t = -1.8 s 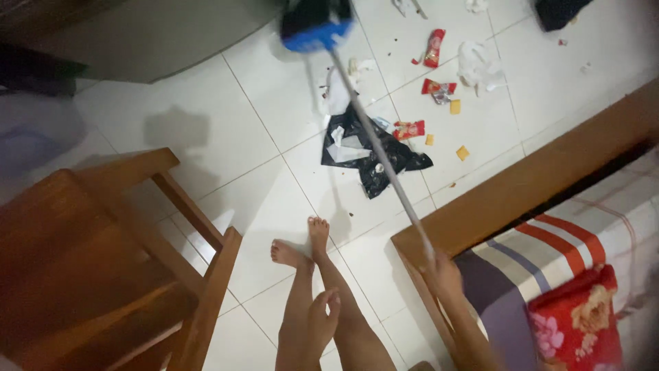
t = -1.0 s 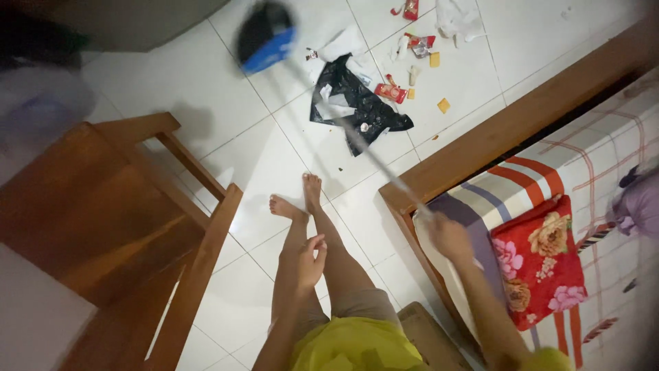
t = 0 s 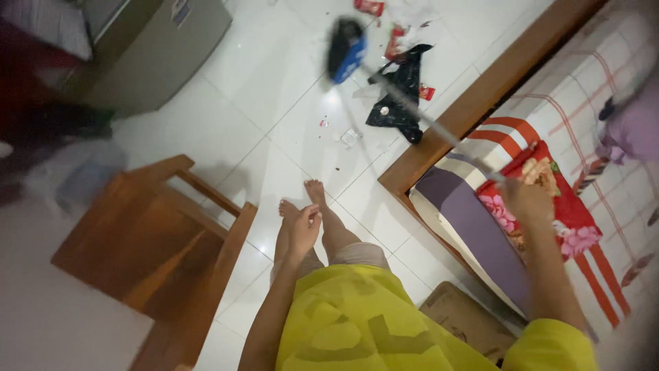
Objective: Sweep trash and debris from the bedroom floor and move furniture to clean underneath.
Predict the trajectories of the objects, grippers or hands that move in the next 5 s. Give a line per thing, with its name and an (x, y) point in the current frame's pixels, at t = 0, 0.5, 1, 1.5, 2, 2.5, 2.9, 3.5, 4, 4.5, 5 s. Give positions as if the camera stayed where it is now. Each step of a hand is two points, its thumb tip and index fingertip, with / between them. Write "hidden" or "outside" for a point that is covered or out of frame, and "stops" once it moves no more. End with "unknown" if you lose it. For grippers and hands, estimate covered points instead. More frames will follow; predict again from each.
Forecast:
broom with blue head and grey handle: (410, 106) (384, 185) (379, 237) (327, 336) (353, 224) (374, 164) (332, 211) (404, 151) (321, 199) (431, 114) (457, 102)
left hand: (318, 213)/(317, 204) (311, 195)/(312, 187) (319, 193)/(322, 186) (309, 216)/(312, 210) (303, 211)/(304, 203) (323, 203)/(321, 195) (334, 220)/(331, 214) (347, 231)/(342, 221) (340, 231)/(335, 224) (347, 200)/(342, 193) (385, 95)/(381, 91)
right hand: (496, 183)/(518, 172) (450, 213)/(455, 221) (409, 348)/(414, 348) outside (363, 291)/(360, 300) (437, 260)/(436, 254) (418, 252)/(420, 252) (493, 249)/(488, 231) (406, 235)/(402, 229) (520, 193)/(519, 180) (542, 158)/(545, 155)

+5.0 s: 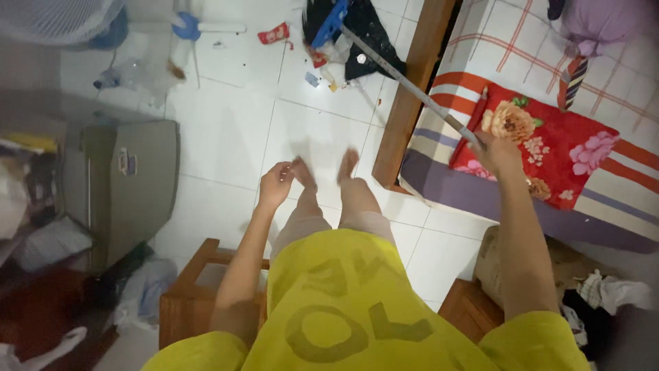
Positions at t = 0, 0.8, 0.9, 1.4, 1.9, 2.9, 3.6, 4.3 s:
broom with blue head and grey handle: (399, 78) (423, 91) stops
small light blue item: (312, 79) (312, 79) (312, 79) (315, 91) (318, 104) (338, 62) (320, 108) (303, 171)
small cream-colored stick: hidden (329, 63) (329, 63) (334, 69) (338, 75) (359, 44) (329, 73) (346, 189)
left hand: (292, 170)/(290, 164) (325, 94)/(322, 92) (323, 89)/(320, 86) (320, 82)/(313, 77) (317, 98)/(317, 99) (350, 55)/(349, 45) (320, 83)/(321, 74) (312, 146)/(316, 151)
right hand: (469, 144)/(475, 134) (389, 73)/(390, 64) (363, 81)/(363, 78) (338, 90)/(340, 85) (338, 99)/(343, 103) (353, 51)/(351, 54) (329, 81)/(328, 79) (342, 185)/(341, 177)

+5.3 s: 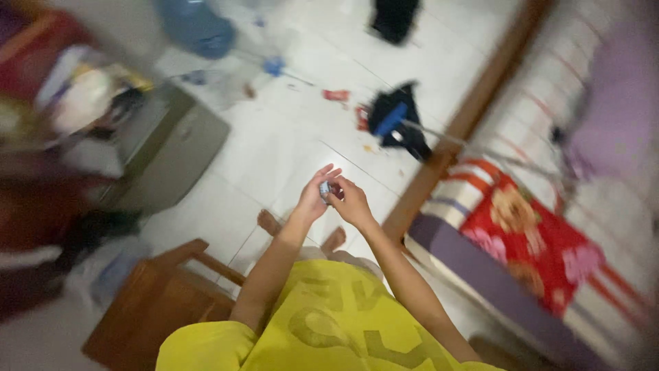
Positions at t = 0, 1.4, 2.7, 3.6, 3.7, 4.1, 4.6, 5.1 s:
small light blue item: (325, 190) outside hidden hidden hidden hidden hidden hidden
left hand: (325, 173)/(331, 165) outside/(20, 183) outside (261, 167)/(266, 158) (282, 159)/(287, 150) (341, 136)/(344, 128) (395, 131)/(389, 127) (413, 149)/(407, 145)
right hand: (326, 197)/(330, 186) outside outside (303, 186)/(307, 181) (322, 181)/(327, 178) (389, 174)/(394, 173) (500, 158)/(511, 148) (506, 170)/(511, 168)

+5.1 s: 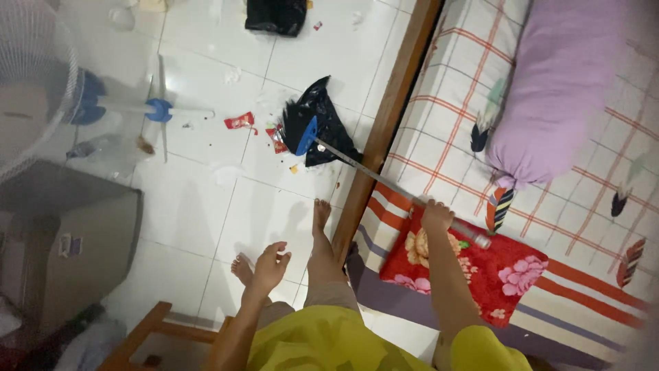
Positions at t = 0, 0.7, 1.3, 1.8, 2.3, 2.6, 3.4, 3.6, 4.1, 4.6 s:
broom with blue head and grey handle: (371, 173) (235, 234) (245, 198) (255, 239) (317, 196) (311, 153) (278, 163) (258, 148) (115, 280) (174, 141)
flat black plastic bag: (327, 126) (327, 126) (327, 126) (327, 126) (327, 126) (305, 67) outside stops
red snack wrapper: (239, 122) (239, 122) (239, 122) (215, 96) (243, 82) hidden hidden hidden hidden hidden
torn red and silver wrapper: (277, 138) (277, 138) (277, 138) (265, 125) (260, 137) (246, 70) hidden hidden hidden hidden
left hand: (290, 255)/(286, 245) (264, 279)/(260, 269) (218, 324)/(217, 316) (230, 305)/(228, 297) (251, 296)/(247, 287) (254, 291)/(251, 283) (234, 293)/(233, 286) (221, 286)/(222, 280) (151, 277)/(151, 272) (68, 254)/(45, 251)
right hand: (424, 211)/(433, 202) (298, 289)/(290, 261) (282, 223)/(282, 212) (320, 271)/(323, 260) (365, 222)/(365, 214) (356, 208)/(355, 192) (322, 197)/(322, 181) (304, 195)/(303, 178) (150, 268)/(158, 261) (206, 134)/(214, 134)

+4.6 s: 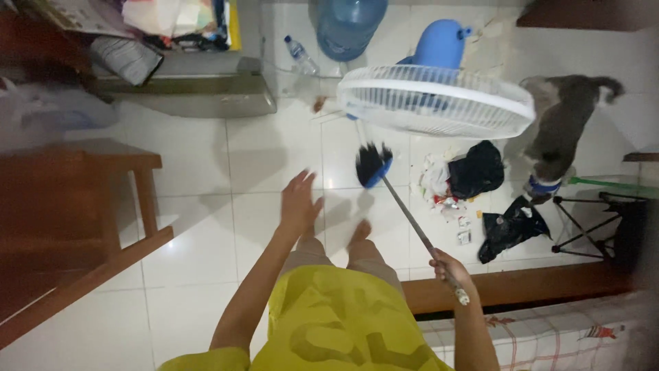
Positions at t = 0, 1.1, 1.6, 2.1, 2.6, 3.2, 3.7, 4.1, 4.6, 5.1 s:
broom with blue head and grey handle: (406, 211) (485, 159) (452, 162) (388, 177) (316, 194) (416, 156) (334, 42) (345, 58) (389, 84) (328, 36)
blue and white standing fan: (427, 93) (403, 111) (321, 180) (231, 223) (211, 233) (207, 227) stops
small clear plastic bottle: (301, 56) (301, 56) (301, 56) (301, 56) (301, 56) (301, 56) (301, 56) (301, 56) (369, 72) (378, 63)
left hand: (321, 197)/(314, 176) (433, 143)/(466, 83) (354, 240)/(343, 177) (246, 294)/(227, 243) (221, 313)/(202, 267) (356, 213)/(327, 184) (372, 174)/(351, 157) (373, 155)/(354, 148) (374, 148)/(357, 139) (370, 167)/(356, 159)
right hand: (435, 251)/(428, 247) (521, 184)/(513, 174) (490, 183)/(483, 173) (439, 208)/(432, 192) (360, 210)/(354, 205) (464, 192)/(455, 185) (370, 82)/(369, 89) (396, 91)/(395, 99) (470, 133)/(465, 136) (380, 68)/(380, 76)

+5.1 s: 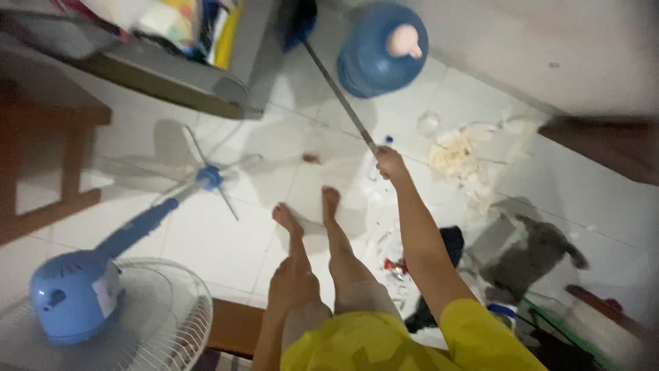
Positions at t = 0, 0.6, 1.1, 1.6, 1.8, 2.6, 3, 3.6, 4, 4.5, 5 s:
broom with blue head and grey handle: (336, 91) (339, 169) (333, 142) (315, 95) (326, 120) (332, 89) (335, 128) (340, 101) (347, 167) (338, 149) (341, 183)
small red bottle cap: hidden (307, 11) (307, 11) (314, 9) (317, 8) (322, 32) (309, 64) (290, 109) (277, 144) (262, 185) (251, 228)
left hand: (312, 276)/(303, 257) (317, 273)/(304, 249) (310, 268)/(300, 249) (294, 279)/(288, 266) (297, 278)/(290, 265) (305, 269)/(292, 250) (304, 274)/(290, 256) (310, 271)/(297, 255) stops
right hand: (377, 152)/(374, 158) (372, 245)/(366, 244) (356, 210)/(353, 209) (323, 162)/(327, 149) (343, 198)/(346, 185) (360, 142)/(358, 137) (364, 189)/(356, 185) (369, 144)/(361, 144) (389, 225)/(381, 233) (387, 239)/(380, 212) (402, 251)/(391, 230)

